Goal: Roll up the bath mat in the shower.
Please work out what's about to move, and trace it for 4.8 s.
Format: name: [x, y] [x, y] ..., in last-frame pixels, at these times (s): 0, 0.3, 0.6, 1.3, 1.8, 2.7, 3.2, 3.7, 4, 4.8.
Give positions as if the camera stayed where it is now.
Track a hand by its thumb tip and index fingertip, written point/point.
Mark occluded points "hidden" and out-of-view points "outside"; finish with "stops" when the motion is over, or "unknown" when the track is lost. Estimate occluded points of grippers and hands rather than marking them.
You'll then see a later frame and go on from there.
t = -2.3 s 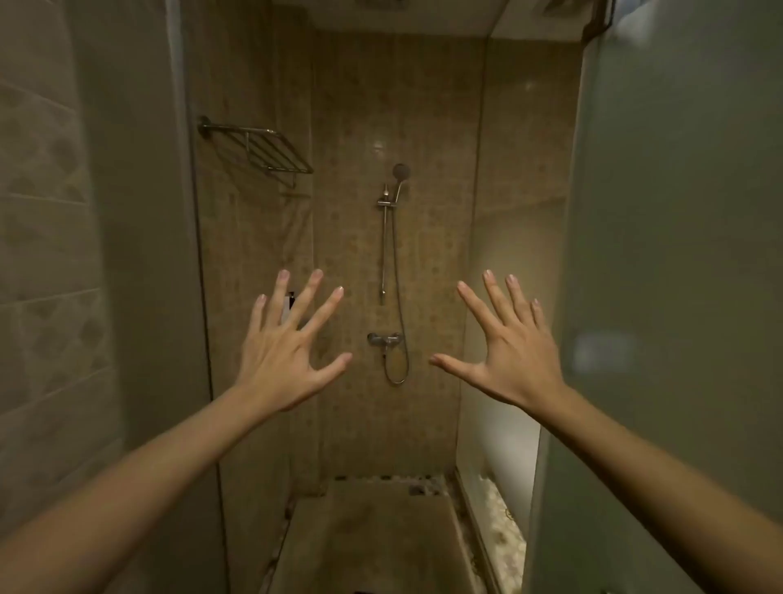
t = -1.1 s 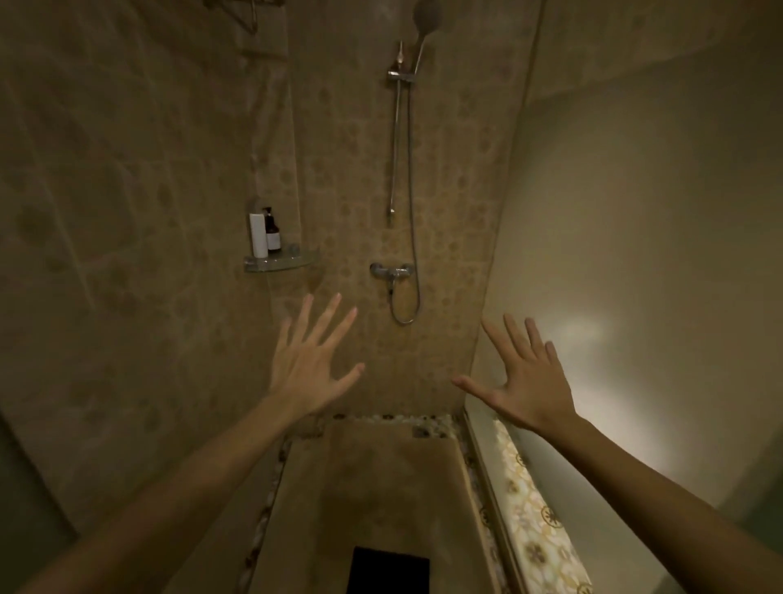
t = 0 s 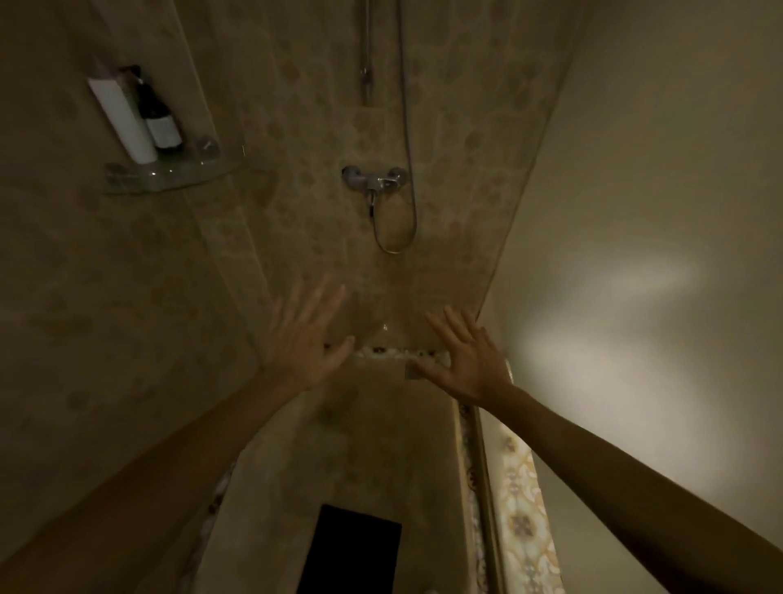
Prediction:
black rubber bath mat: [351, 558] [351, 558] [351, 558] [351, 558] [351, 558] [351, 558] [351, 567] [349, 578] [349, 577] [348, 583]
left hand: [352, 337]/[338, 284] [365, 301]/[348, 264] [352, 279]/[334, 253] [230, 334]/[187, 336] [266, 464]/[236, 515] [380, 512]/[377, 528] [373, 521]/[373, 530] [369, 517]/[367, 522] [372, 514]/[360, 523] [363, 519]/[360, 529]
right hand: [414, 356]/[430, 309] [422, 302]/[432, 266] [392, 260]/[398, 234] [251, 308]/[216, 292] [238, 413]/[187, 441] [324, 498]/[323, 519] [343, 511]/[344, 518] [330, 517]/[337, 522] [325, 520]/[336, 523] [331, 523]/[333, 532]

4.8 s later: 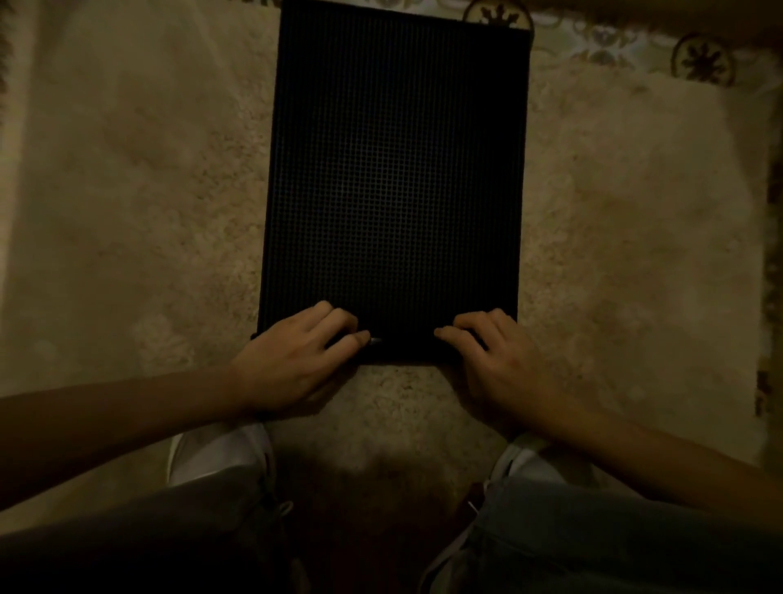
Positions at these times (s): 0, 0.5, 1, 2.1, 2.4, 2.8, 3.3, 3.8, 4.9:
black rubber bath mat: [396, 181] [395, 183] [398, 177] [399, 170] [400, 166] [400, 157] [400, 148] [400, 137] [403, 121]
left hand: [354, 353]/[363, 326] [358, 353]/[370, 321] [346, 335]/[377, 311] [365, 305]/[365, 271] [370, 283]/[364, 263] [376, 258]/[357, 244] [380, 218]/[359, 222] [391, 197]/[368, 206] [397, 189]/[377, 154]
right hand: [454, 344]/[445, 322] [434, 355]/[431, 322] [440, 329]/[429, 300] [440, 277]/[443, 269] [416, 276]/[430, 270] [427, 227]/[438, 246] [418, 213]/[437, 228] [417, 189]/[441, 204] [430, 127]/[442, 149]

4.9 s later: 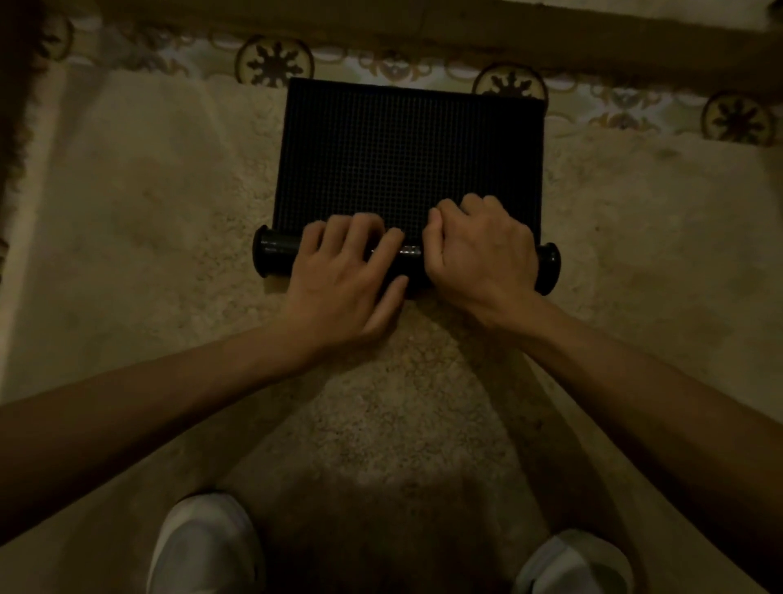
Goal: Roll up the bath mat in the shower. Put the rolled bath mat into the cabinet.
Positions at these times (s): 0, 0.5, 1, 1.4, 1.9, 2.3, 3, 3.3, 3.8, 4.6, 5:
black rubber bath mat: [409, 198] [409, 186] [410, 174] [411, 169] [414, 156] [413, 151] [412, 129] [416, 104] [411, 109] [485, 88] hidden
left hand: [401, 272]/[380, 233] [399, 209]/[375, 213] [404, 201]/[369, 188] [397, 178]/[362, 160] [402, 152]/[364, 147] [396, 145]/[367, 139] [407, 115]/[366, 94] [419, 42]/[369, 82] [388, 133]/[376, 78] [367, 166]/outside unknown
right hand: [436, 208]/[450, 225] [426, 214]/[457, 216] [447, 148]/[457, 182] [444, 141]/[454, 157] [441, 133]/[459, 139] [451, 106]/[463, 128] [454, 88]/[473, 97] [451, 52]/[474, 49] [422, 123]/[457, 85] [603, 162]/[605, 37] unknown

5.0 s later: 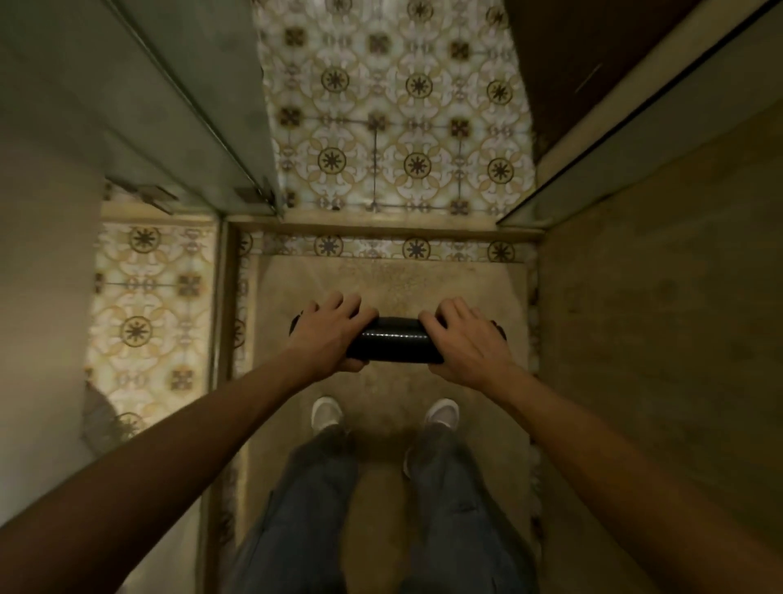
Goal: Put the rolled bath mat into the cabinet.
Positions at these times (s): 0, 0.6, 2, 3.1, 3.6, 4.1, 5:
black rubber bath mat: [396, 339] [385, 273] outside outside outside outside outside
left hand: [362, 366]/[369, 316] [338, 312]/[353, 226] outside outside outside outside outside
right hand: [435, 366]/[431, 320] [446, 321]/[444, 252] outside outside outside outside outside

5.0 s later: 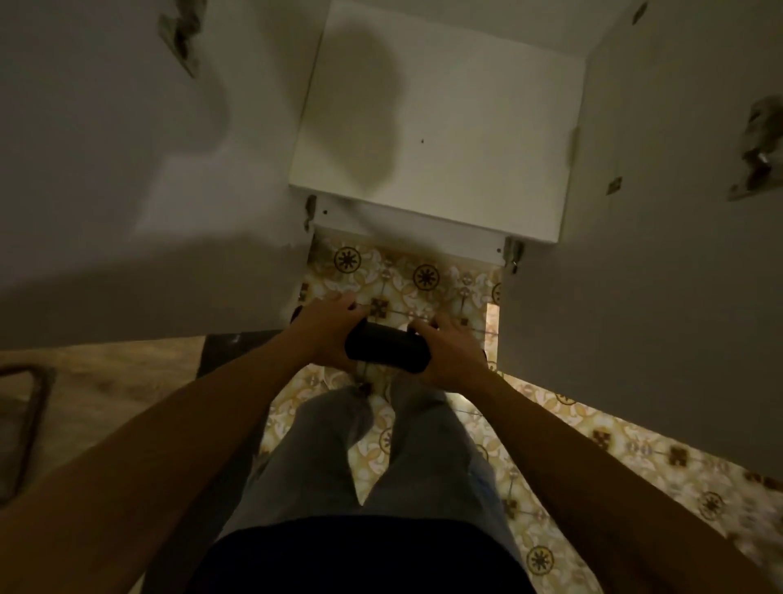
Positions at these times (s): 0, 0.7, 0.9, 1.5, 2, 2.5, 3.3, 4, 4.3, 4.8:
black rubber bath mat: [388, 345] [389, 286] [384, 270] [373, 225] [370, 216] [373, 211] [372, 216] stops
left hand: [359, 367]/[362, 320] [368, 295]/[371, 268] [362, 278]/[368, 254] [354, 234]/[362, 210] [350, 225]/[356, 199] [345, 217]/[354, 194] [338, 224]/[346, 190] [334, 216]/[345, 194] [334, 213]/[344, 191] [339, 228]/[348, 191]
right hand: [406, 376]/[410, 331] [405, 302]/[403, 275] [398, 284]/[395, 259] [385, 240]/[385, 214] [380, 230]/[379, 204] [390, 226]/[390, 201] [394, 234]/[394, 201] [398, 231]/[392, 203] [397, 228]/[392, 200] [397, 239]/[395, 202]

